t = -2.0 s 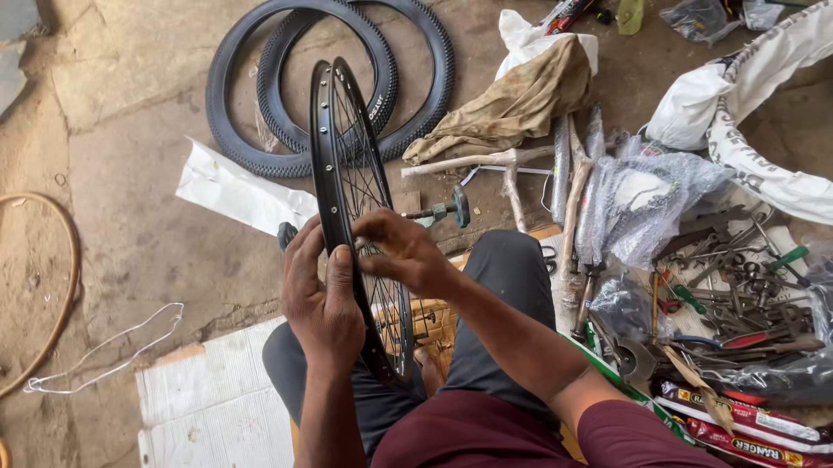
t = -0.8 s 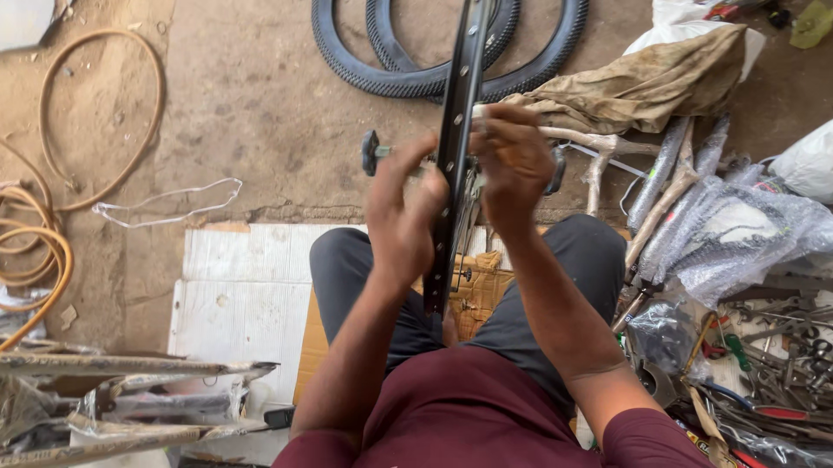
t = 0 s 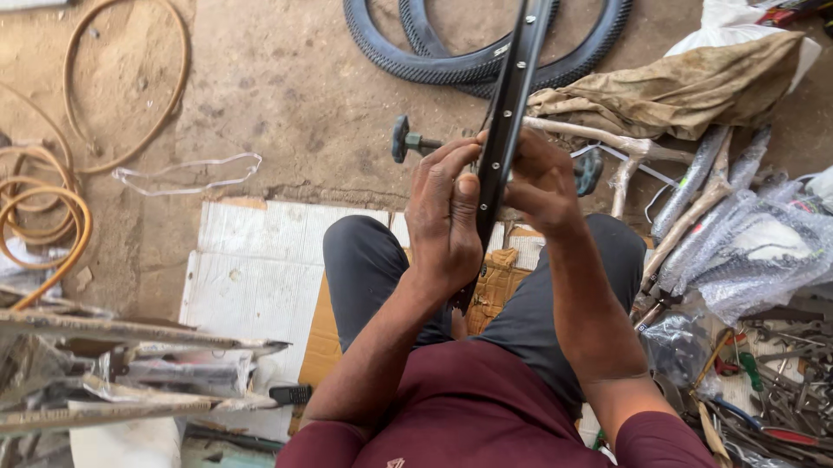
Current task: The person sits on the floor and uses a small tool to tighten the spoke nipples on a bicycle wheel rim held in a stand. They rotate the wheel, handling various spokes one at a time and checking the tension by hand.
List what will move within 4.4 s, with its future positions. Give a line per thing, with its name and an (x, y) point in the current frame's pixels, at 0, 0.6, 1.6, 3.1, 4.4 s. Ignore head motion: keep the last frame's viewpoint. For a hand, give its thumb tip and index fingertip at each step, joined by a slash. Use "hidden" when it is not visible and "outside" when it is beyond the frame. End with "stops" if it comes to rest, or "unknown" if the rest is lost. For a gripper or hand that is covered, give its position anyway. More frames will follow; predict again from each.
black spoked bicycle wheel: (501, 130) (507, 113) (526, 158) (524, 149) (517, 162)
small round metal spoke wrench: (525, 147) (516, 168) (534, 193) (533, 172) (537, 184)
left hand: (472, 177)/(472, 145) (494, 166)/(476, 124) (513, 195)/(513, 152) (522, 174)/(515, 143) (482, 177)/(487, 146)
right hand: (496, 184)/(486, 140) (474, 144)/(499, 146) (531, 205)/(502, 182) (522, 181)/(521, 164) (510, 197)/(510, 173)

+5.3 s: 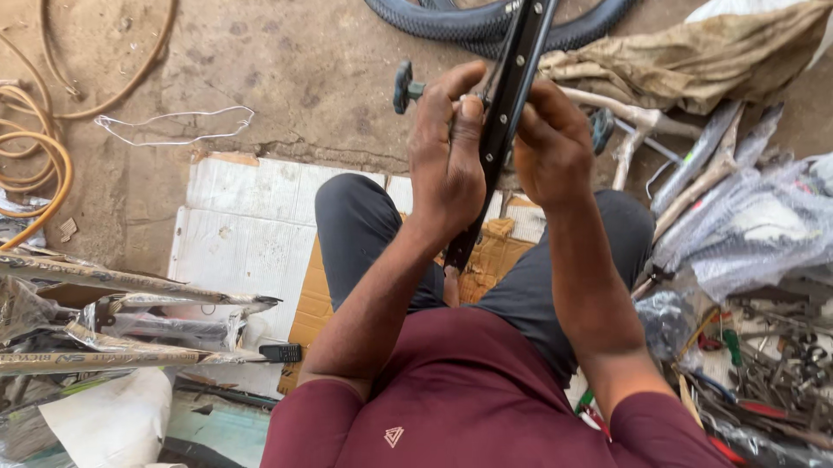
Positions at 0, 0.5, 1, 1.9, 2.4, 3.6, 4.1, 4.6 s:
black spoked bicycle wheel: (504, 110) (506, 96) (507, 100) (507, 71) (502, 87) (509, 83) (460, 139) (464, 133)
small round metal spoke wrench: (524, 124) (523, 126) (525, 117) (529, 99) (520, 106) hidden hidden (502, 167)
left hand: (468, 102)/(476, 68) (472, 99)/(478, 70) (485, 106)/(480, 73) (470, 57)/(479, 27) (470, 77)/(481, 48) (506, 96)/(491, 51) (496, 82)/(491, 60) (393, 195)/(415, 205)
right hand: (520, 112)/(506, 90) (485, 88)/(513, 111) (544, 39)/(535, 39) (505, 71)/(521, 73) (511, 117)/(510, 87) (484, 150)/(503, 136) (480, 141)/(475, 134) (513, 154)/(511, 147)

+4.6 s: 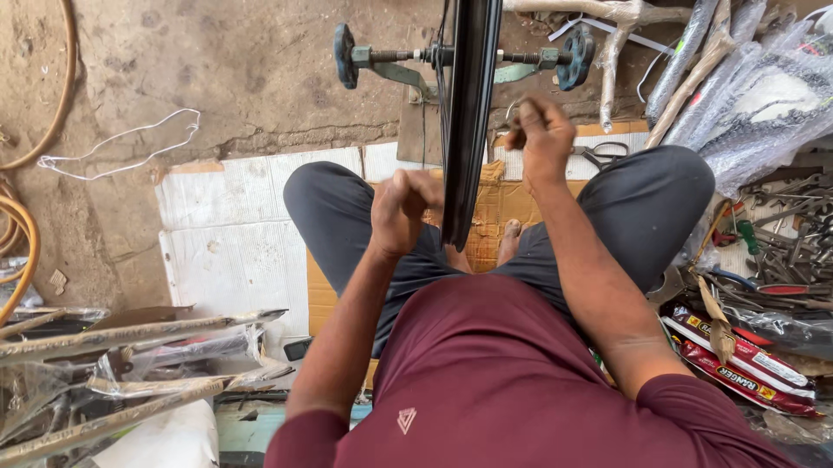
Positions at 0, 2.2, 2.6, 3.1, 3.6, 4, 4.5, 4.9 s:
black spoked bicycle wheel: (469, 97) (478, 109) (470, 123) (473, 112) stops
left hand: (405, 187)/(431, 191) (436, 49)/(444, 34) (419, 171)/(423, 182) (414, 170)/(420, 168) (437, 210)/(437, 189) (451, 228)/(449, 209) (436, 200)/(429, 176) (452, 219)/(449, 209)
right hand: (522, 103)/(518, 95) (483, 68)/(468, 85) (484, 59)/(472, 84) (483, 46)/(477, 81) (478, 57)/(474, 85) (481, 62)/(469, 89) (475, 67)/(472, 91) (481, 62)/(476, 90)

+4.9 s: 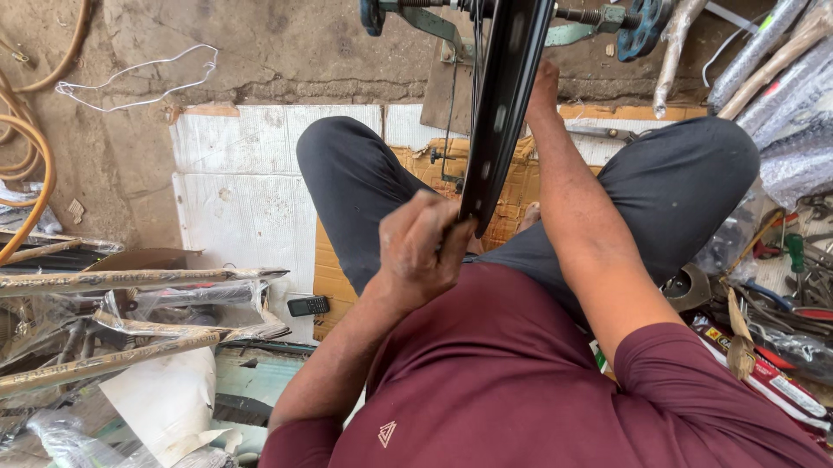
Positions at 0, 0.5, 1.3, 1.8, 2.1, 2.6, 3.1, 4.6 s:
black spoked bicycle wheel: (504, 97) (493, 103) (486, 109) (439, 146) (425, 150) (417, 156) (428, 163) (438, 161)
small round metal spoke wrench: hidden hidden hidden (486, 180) (479, 176) (458, 176) (455, 186) (458, 204)
left hand: (464, 221)/(461, 212) (457, 224)/(457, 197) (464, 222)/(453, 205) (446, 154)/(450, 157) (447, 141)/(453, 120) (429, 161)/(437, 155) (441, 186)/(447, 185) (446, 201)/(437, 205)
right hand: (525, 30)/(514, 64) (517, 45)/(506, 57) (511, 69)/(513, 69) (493, 175)/(494, 169) (483, 169)/(483, 158) (457, 180)/(459, 166) (457, 186)/(459, 184) (454, 196)/(451, 193)

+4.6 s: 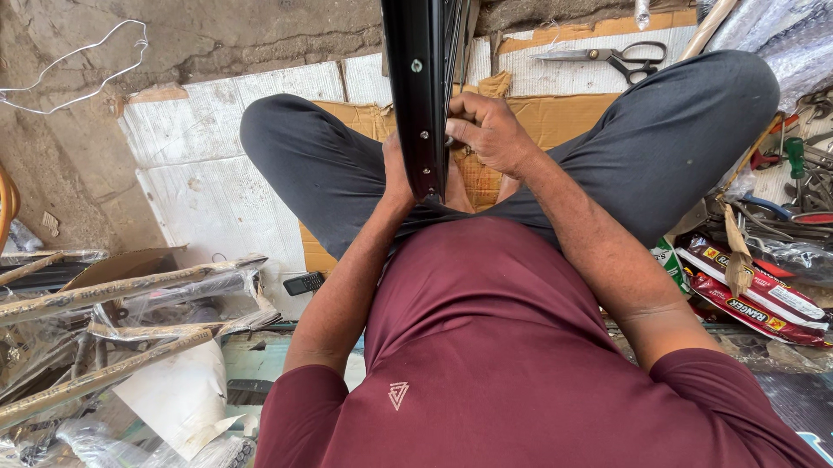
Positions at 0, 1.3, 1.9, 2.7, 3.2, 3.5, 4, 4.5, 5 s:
black spoked bicycle wheel: (422, 88) outside outside outside (425, 70) (426, 75) (425, 83) (431, 73) outside
left hand: (438, 135)/(429, 141) (438, 125)/(448, 132) (465, 135)/(439, 112) (438, 132)/(447, 131) (434, 127)/(438, 118) (445, 131)/(445, 129) (436, 133)/(428, 118) (436, 132)/(433, 123) (448, 137)/(437, 146)
right hand: (445, 126)/(442, 124) (450, 111)/(456, 104) (449, 111)/(445, 111) (456, 145)/(457, 132) (450, 132)/(454, 125) (451, 123)/(456, 127) (450, 125)/(448, 116) (454, 137)/(455, 133) (457, 111)/(460, 103)

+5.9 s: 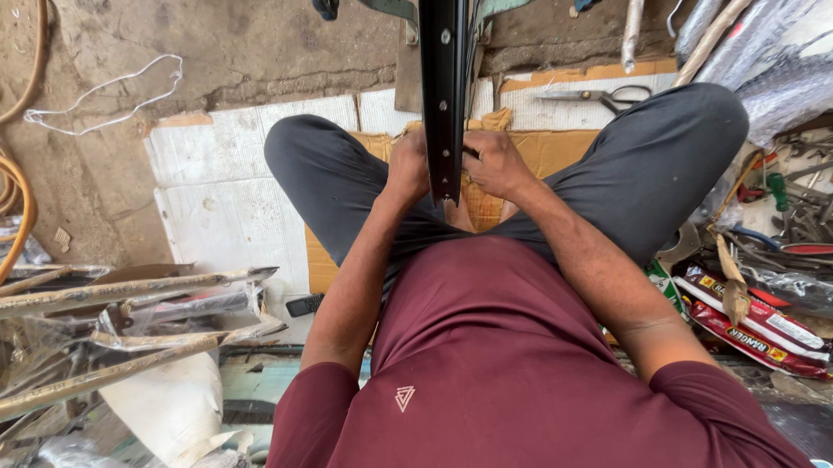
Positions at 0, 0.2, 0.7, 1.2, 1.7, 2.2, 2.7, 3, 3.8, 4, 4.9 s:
black spoked bicycle wheel: (444, 91) (450, 97) (441, 92) (453, 82) (446, 91) (438, 109) (426, 107) (428, 108) (437, 114) (438, 109) (455, 86)
small round metal spoke wrench: (470, 152) (475, 151) hidden hidden hidden hidden (478, 120) (458, 136) (462, 145) (465, 149) (500, 80)
left hand: (445, 147)/(441, 137) (446, 136)/(448, 136) (449, 171)/(460, 168) (448, 165)/(444, 150) (437, 139)/(444, 140) (444, 150)/(450, 153) (438, 159)/(433, 153) (436, 148)/(430, 144) (450, 159)/(445, 160) (445, 158)/(447, 159) (419, 139)/(434, 150)
right hand: (454, 152)/(459, 149) (457, 154)/(455, 154) (499, 110)/(496, 118) (467, 149)/(469, 145) (450, 153)/(451, 145) (460, 148)/(459, 147) (480, 123)/(486, 107) (456, 137)/(457, 121) (448, 153)/(456, 144) (464, 143)/(459, 140) (498, 89)/(498, 88)

